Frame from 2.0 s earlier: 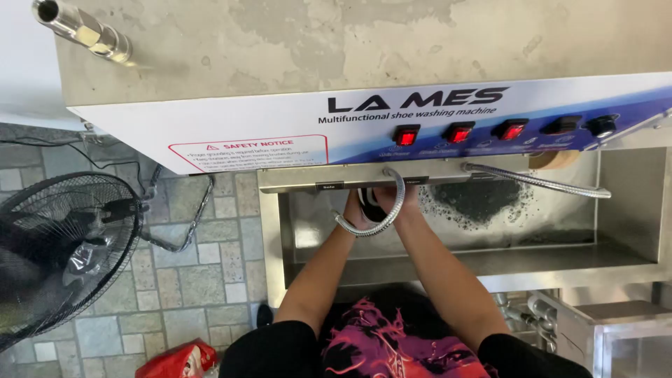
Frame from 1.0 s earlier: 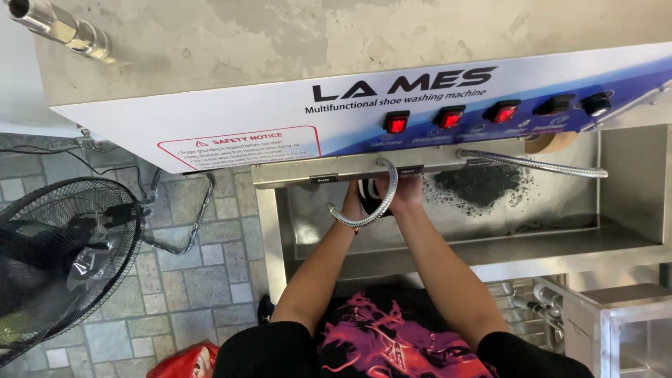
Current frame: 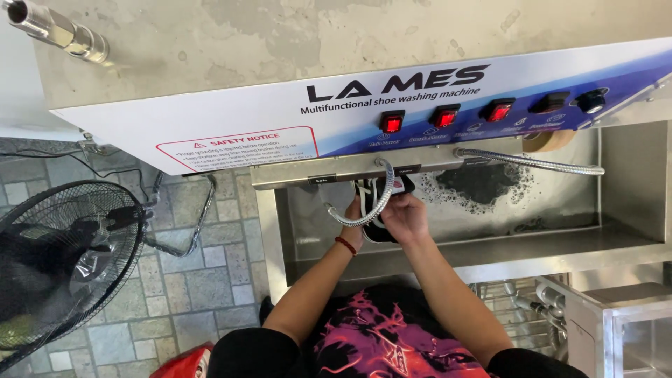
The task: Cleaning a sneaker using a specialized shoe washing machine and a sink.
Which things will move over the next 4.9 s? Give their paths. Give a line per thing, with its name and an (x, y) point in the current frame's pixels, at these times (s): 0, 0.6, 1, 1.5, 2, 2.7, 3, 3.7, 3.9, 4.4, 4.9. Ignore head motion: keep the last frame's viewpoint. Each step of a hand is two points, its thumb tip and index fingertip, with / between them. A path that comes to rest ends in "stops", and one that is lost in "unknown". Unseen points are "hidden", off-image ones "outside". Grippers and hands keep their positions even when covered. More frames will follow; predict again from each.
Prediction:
black and white sneaker: (376, 204) (379, 202) (377, 201) (381, 205) (382, 200) (362, 225) (359, 225) (371, 223) (373, 215) (378, 197) (369, 202)
flexible metal spray hose: (530, 162) (530, 162) (530, 162) (530, 162) (530, 162) (522, 171) (479, 203) (463, 202) (464, 199) (456, 217) (456, 217)
left hand: (356, 194)/(371, 188) (362, 186)/(375, 189) (361, 185)/(361, 177) (366, 197)/(368, 182) (361, 185)/(372, 184) (350, 227)/(355, 211) (346, 225)/(352, 214) (355, 222)/(363, 211) (354, 209)/(362, 202) (350, 171)/(355, 176) (346, 162)/(367, 162)
right hand: (399, 201)/(393, 183) (400, 175)/(388, 166) (403, 171)/(393, 163) (411, 208)/(394, 187) (397, 259)/(391, 244) (564, 189)/(576, 189) (438, 234)/(436, 247) (416, 201)/(406, 207) (415, 201)/(405, 209) (399, 226)/(398, 216) (390, 173)/(373, 169)

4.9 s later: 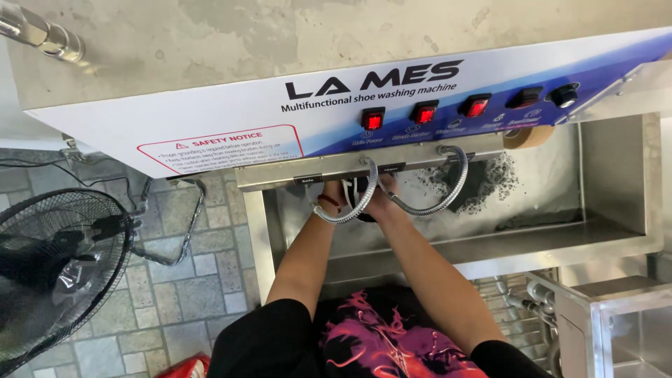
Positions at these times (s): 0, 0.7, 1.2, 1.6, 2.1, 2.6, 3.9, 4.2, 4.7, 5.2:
black and white sneaker: (359, 195) (360, 194) (361, 193) (371, 201) (363, 199) (370, 208) (366, 193) (367, 188) stops
left hand: (335, 157)/(356, 158) (332, 158)/(343, 158) (339, 162)/(352, 163) (328, 162)/(345, 161) (325, 157)/(340, 150) (335, 162)/(348, 158) (353, 177)/(347, 162) (359, 181)/(351, 164) (363, 183)/(352, 165) (367, 188)/(351, 168)
right hand: (379, 165)/(362, 161) (390, 152)/(373, 147) (392, 155)/(374, 151) (381, 188)/(380, 190) (379, 176)/(372, 167) (390, 189)/(385, 180) (358, 193)/(360, 169) (361, 196)/(363, 171) (368, 201)/(369, 176) (370, 198)/(368, 175)

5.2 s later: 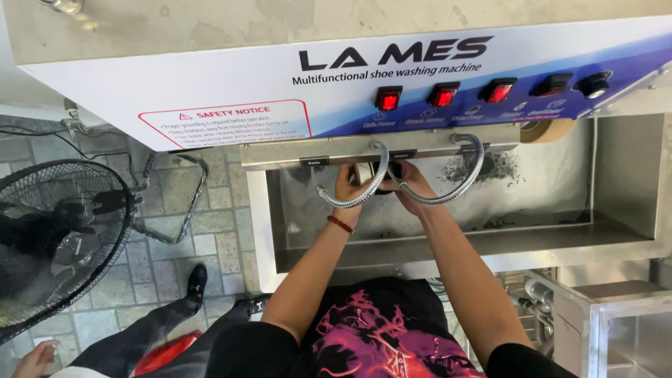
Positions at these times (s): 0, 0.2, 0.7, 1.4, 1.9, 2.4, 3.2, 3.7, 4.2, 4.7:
black and white sneaker: (376, 174) (375, 177) (381, 190) (376, 189) (380, 183) (382, 187) (377, 199) (401, 221) (398, 221) (391, 223)
left hand: (376, 177)/(360, 155) (369, 171)/(355, 149) (372, 180)/(365, 155) (371, 181)/(357, 153) (377, 171)/(372, 151) (382, 183)/(366, 153) (373, 192)/(354, 164) (392, 237)/(382, 195) (390, 228)/(375, 200) (386, 208)/(377, 186)
right hand: (379, 187)/(378, 163) (374, 194)/(372, 165) (384, 217)/(385, 195) (381, 178)/(378, 166) (389, 170)/(382, 155) (383, 162)/(381, 153) (375, 198)/(375, 185) (396, 256)/(399, 225) (393, 259)/(394, 226) (387, 261)/(387, 229)

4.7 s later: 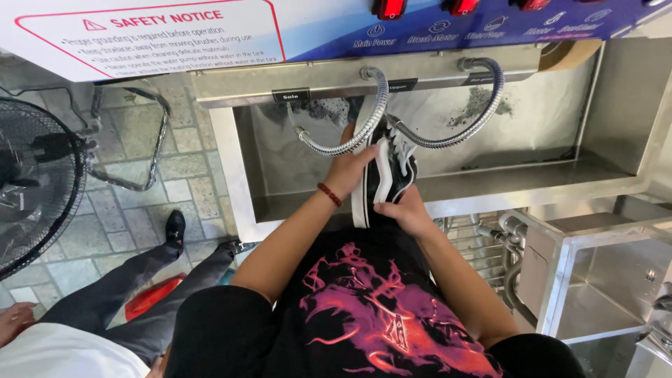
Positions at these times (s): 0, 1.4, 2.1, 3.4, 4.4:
black and white sneaker: (382, 166) (373, 134) (373, 134) (350, 130) (367, 124)
left hand: (376, 150)/(366, 124) (325, 78)/(349, 75) (327, 78)/(339, 72) (340, 106)/(352, 109) (350, 107)/(347, 87)
right hand: (378, 208)/(377, 173) (382, 113)/(383, 111) (375, 117)/(379, 103) (393, 111)/(388, 101) (406, 98)/(405, 69)

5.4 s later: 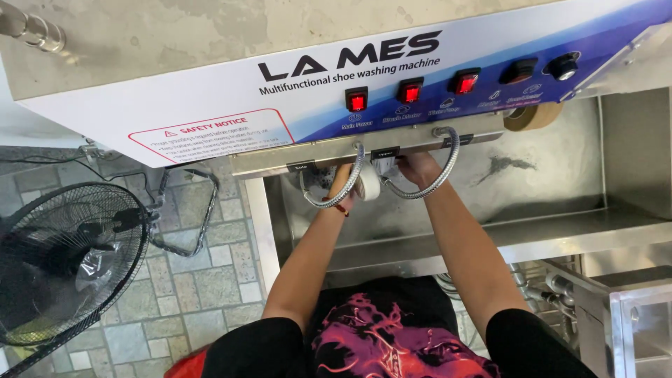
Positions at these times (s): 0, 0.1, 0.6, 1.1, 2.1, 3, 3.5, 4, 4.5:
black and white sneaker: (372, 174) (372, 177) (376, 195) (370, 195) (362, 188) (368, 208) (377, 202) (375, 202) (371, 207)
left hand: (351, 154)/(360, 151) (353, 154)/(352, 148) (368, 200)/(358, 168) (363, 192)/(353, 160) (350, 179)/(348, 158) (367, 236)/(344, 184) (362, 168)/(356, 146) (370, 161)/(360, 142) (370, 168)/(355, 142)
right hand: (394, 139)/(391, 132) (391, 159)/(389, 138) (395, 172)/(387, 159) (389, 170)/(382, 162) (382, 162)/(381, 144) (373, 179)/(371, 164) (371, 191)/(369, 170) (381, 167)/(377, 152) (380, 167)/(375, 155)

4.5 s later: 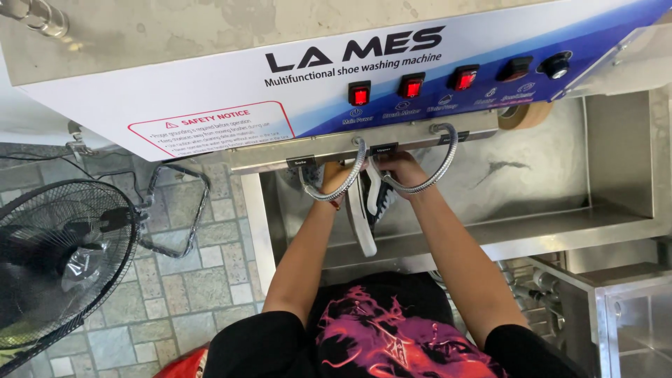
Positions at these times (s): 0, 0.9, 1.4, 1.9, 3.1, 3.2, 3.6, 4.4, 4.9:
black and white sneaker: (368, 204) (380, 184) (379, 200) (381, 187) (378, 176) (377, 177) (391, 179) (364, 172) (363, 165)
left hand: (367, 165)/(352, 139) (382, 178)/(355, 160) (367, 153)/(350, 137) (381, 177)/(352, 160) (341, 145)/(351, 143) (343, 157)/(346, 151) (307, 238)/(308, 223) (276, 281)/(274, 269) (281, 288)/(279, 275)
right hand: (377, 164)/(372, 152) (387, 171)/(384, 162) (381, 156)/(383, 136) (389, 170)/(386, 155) (391, 169)/(376, 148) (390, 162)/(383, 140) (416, 137)/(405, 142) (387, 141)/(382, 141) (375, 144)/(378, 141)

